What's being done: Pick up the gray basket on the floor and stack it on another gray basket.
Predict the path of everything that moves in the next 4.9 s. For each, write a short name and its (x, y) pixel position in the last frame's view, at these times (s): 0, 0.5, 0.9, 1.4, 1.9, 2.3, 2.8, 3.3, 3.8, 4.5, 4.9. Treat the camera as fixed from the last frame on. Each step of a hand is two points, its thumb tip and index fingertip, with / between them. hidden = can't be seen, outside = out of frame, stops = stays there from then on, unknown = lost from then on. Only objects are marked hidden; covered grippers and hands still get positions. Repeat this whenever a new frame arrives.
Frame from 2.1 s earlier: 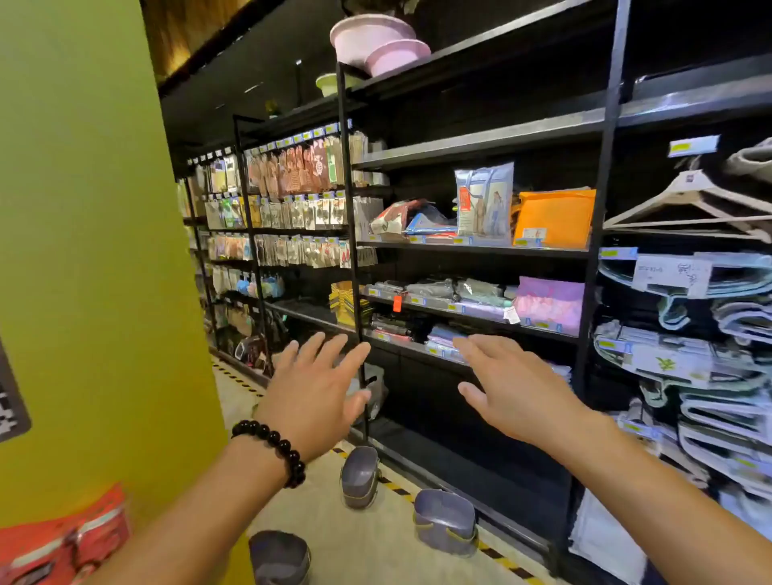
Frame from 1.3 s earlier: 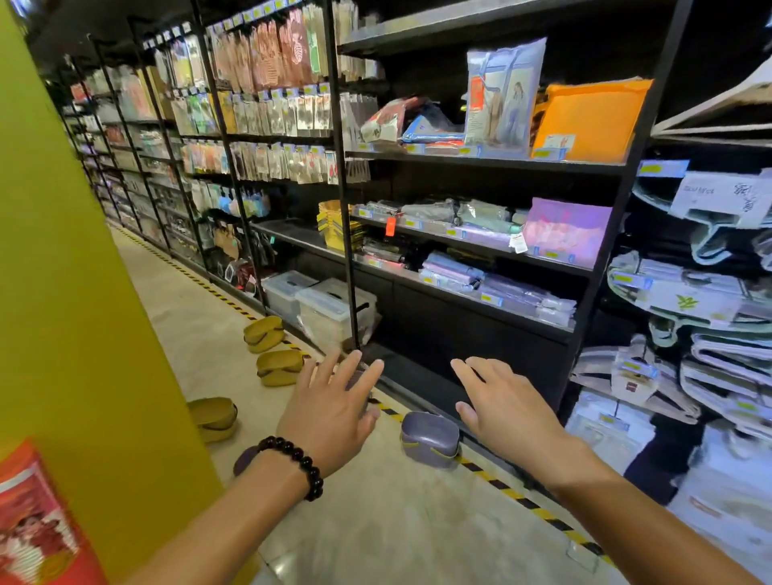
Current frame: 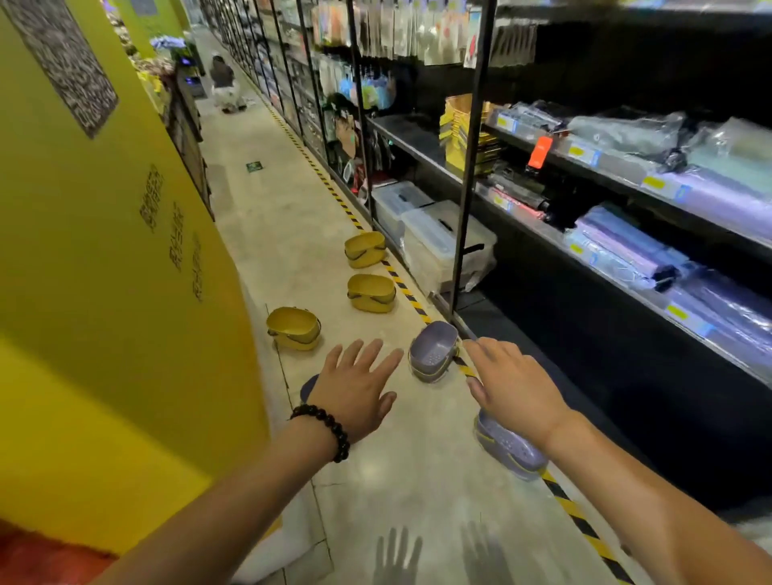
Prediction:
gray plastic basket: (310, 388) (310, 388) (310, 388) (310, 388) (310, 388) (310, 388) (310, 388) (310, 388) (331, 385) (329, 348) (357, 290)
left hand: (394, 390)/(397, 345) (322, 340)/(313, 310) (311, 304)/(301, 281) (298, 271)/(286, 258) (287, 279)/(275, 272) (287, 309)/(279, 301) (304, 358)/(302, 348) (313, 385)/(310, 378) (307, 401)/(306, 396) (313, 376)/(301, 366) (336, 316)/(329, 303)
right hand: (470, 382)/(467, 351) (385, 316)/(382, 299) (355, 283)/(349, 268) (333, 256)/(326, 250) (317, 267)/(308, 265) (316, 294)/(310, 290) (335, 354)/(332, 349) (351, 401)/(350, 393) (349, 381)/(351, 377) (361, 347)/(348, 332) (392, 299)/(384, 281)

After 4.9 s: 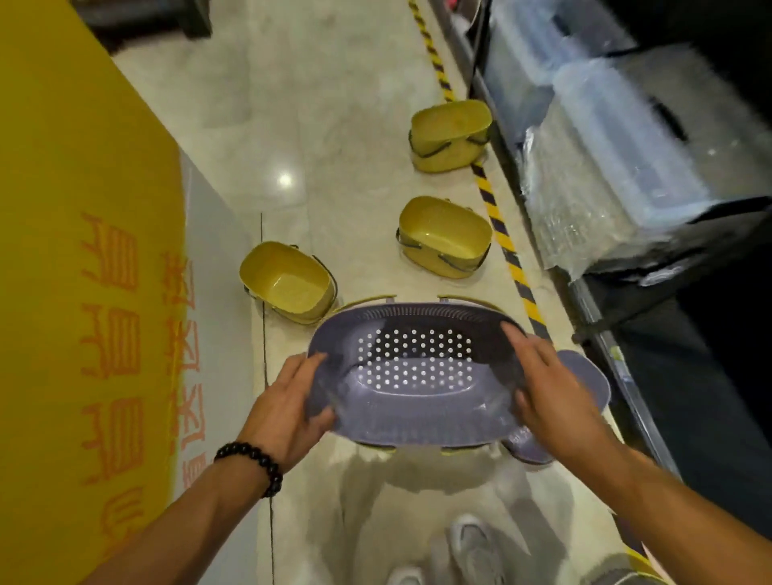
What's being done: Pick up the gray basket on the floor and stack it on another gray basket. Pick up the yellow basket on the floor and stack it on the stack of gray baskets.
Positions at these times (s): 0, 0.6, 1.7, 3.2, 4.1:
gray plastic basket: (416, 374) outside outside outside hidden
left hand: (338, 410)/(326, 355) outside/(723, 519) outside (718, 491)/(731, 424) outside
right hand: (521, 390)/(509, 325) outside outside outside outside

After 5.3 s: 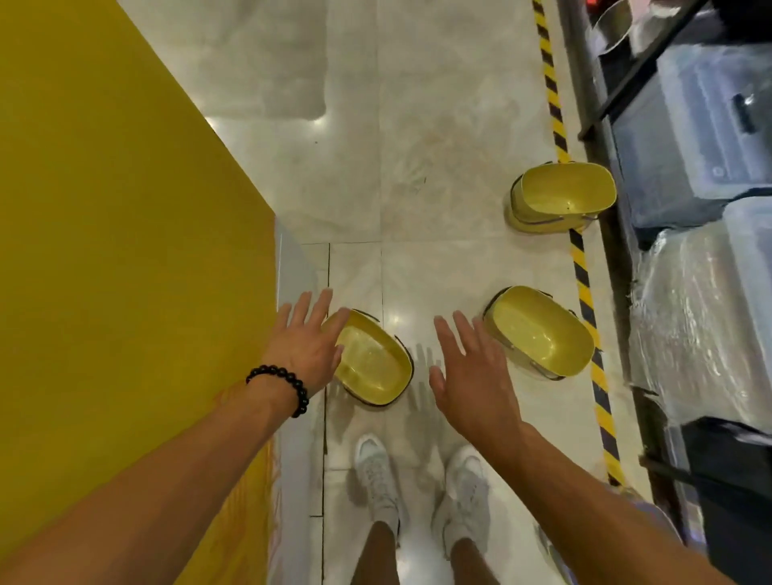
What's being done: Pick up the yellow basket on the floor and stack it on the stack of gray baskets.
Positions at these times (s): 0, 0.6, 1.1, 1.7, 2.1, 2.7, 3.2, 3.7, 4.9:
yellow plastic basket: (372, 359) (372, 359) (372, 362) (444, 302) (600, 212) outside hidden hidden outside
left hand: (342, 347)/(342, 308) (344, 346)/(347, 322) (323, 352)/(332, 328) (383, 312)/(382, 277) (487, 209)/(490, 143) outside unknown
right hand: (434, 367)/(441, 319) (401, 395)/(412, 364) (411, 386)/(415, 359) (515, 322)/(511, 280) (749, 261)/(755, 169) unknown

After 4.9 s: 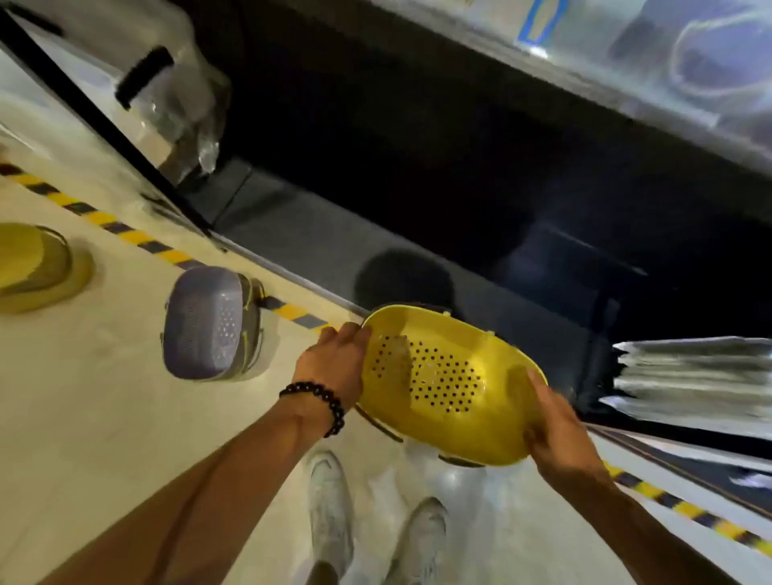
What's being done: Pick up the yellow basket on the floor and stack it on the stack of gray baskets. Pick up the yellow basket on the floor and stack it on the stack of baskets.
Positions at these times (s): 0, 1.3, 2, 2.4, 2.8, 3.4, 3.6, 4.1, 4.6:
yellow plastic basket: (444, 384) (410, 392) stops
left hand: (354, 361)/(368, 330) (352, 344)/(346, 297) unknown
right hand: (513, 422)/(528, 370) (446, 353)/(448, 309) unknown

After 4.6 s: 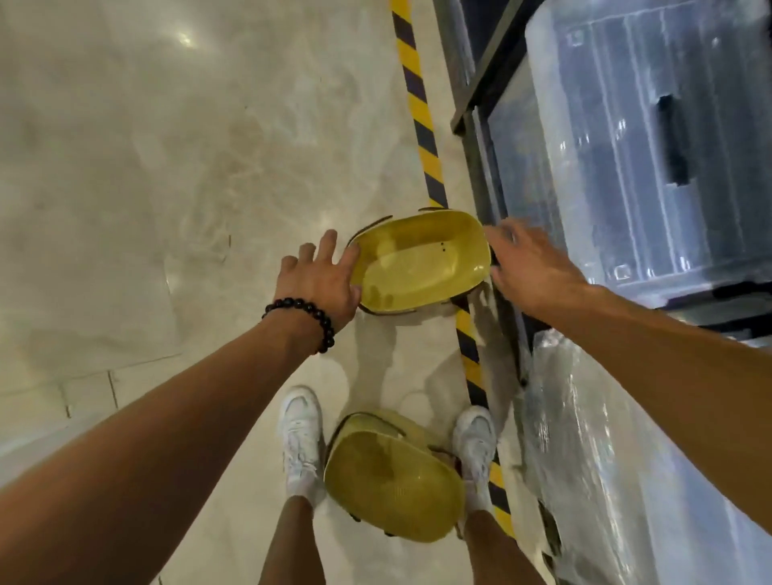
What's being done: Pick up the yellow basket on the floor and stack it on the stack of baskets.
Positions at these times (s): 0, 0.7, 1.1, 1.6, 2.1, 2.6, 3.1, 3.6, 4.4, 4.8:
yellow plastic basket: (420, 261) (415, 266) (428, 249) outside hidden hidden hidden hidden hidden outside
left hand: (359, 285)/(353, 244) (360, 290)/(349, 257) (334, 256)/(332, 191) unknown
right hand: (496, 276)/(486, 233) (475, 276)/(474, 244) (528, 289)/(539, 222) unknown

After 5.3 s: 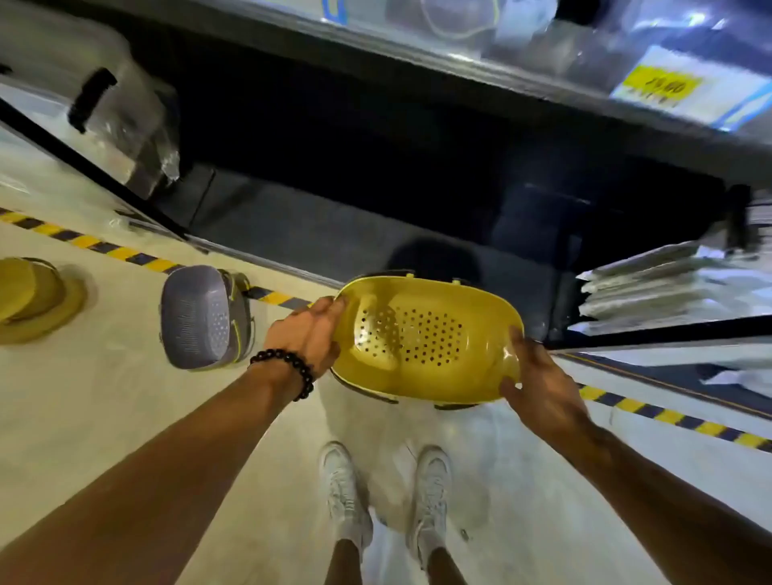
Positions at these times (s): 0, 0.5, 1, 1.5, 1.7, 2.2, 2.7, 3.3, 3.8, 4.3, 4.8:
yellow plastic basket: (425, 340) (403, 328) (397, 332) (368, 342) (368, 342) (368, 342) hidden hidden hidden hidden hidden
left hand: (336, 343)/(343, 294) (332, 329)/(339, 294) (335, 327)/(347, 295) (300, 301)/(286, 262) (161, 293)/(130, 232) unknown
right hand: (499, 375)/(514, 325) (467, 349)/(450, 329) (452, 360)/(455, 326) (373, 296)/(373, 242) (269, 265)/(243, 186) unknown

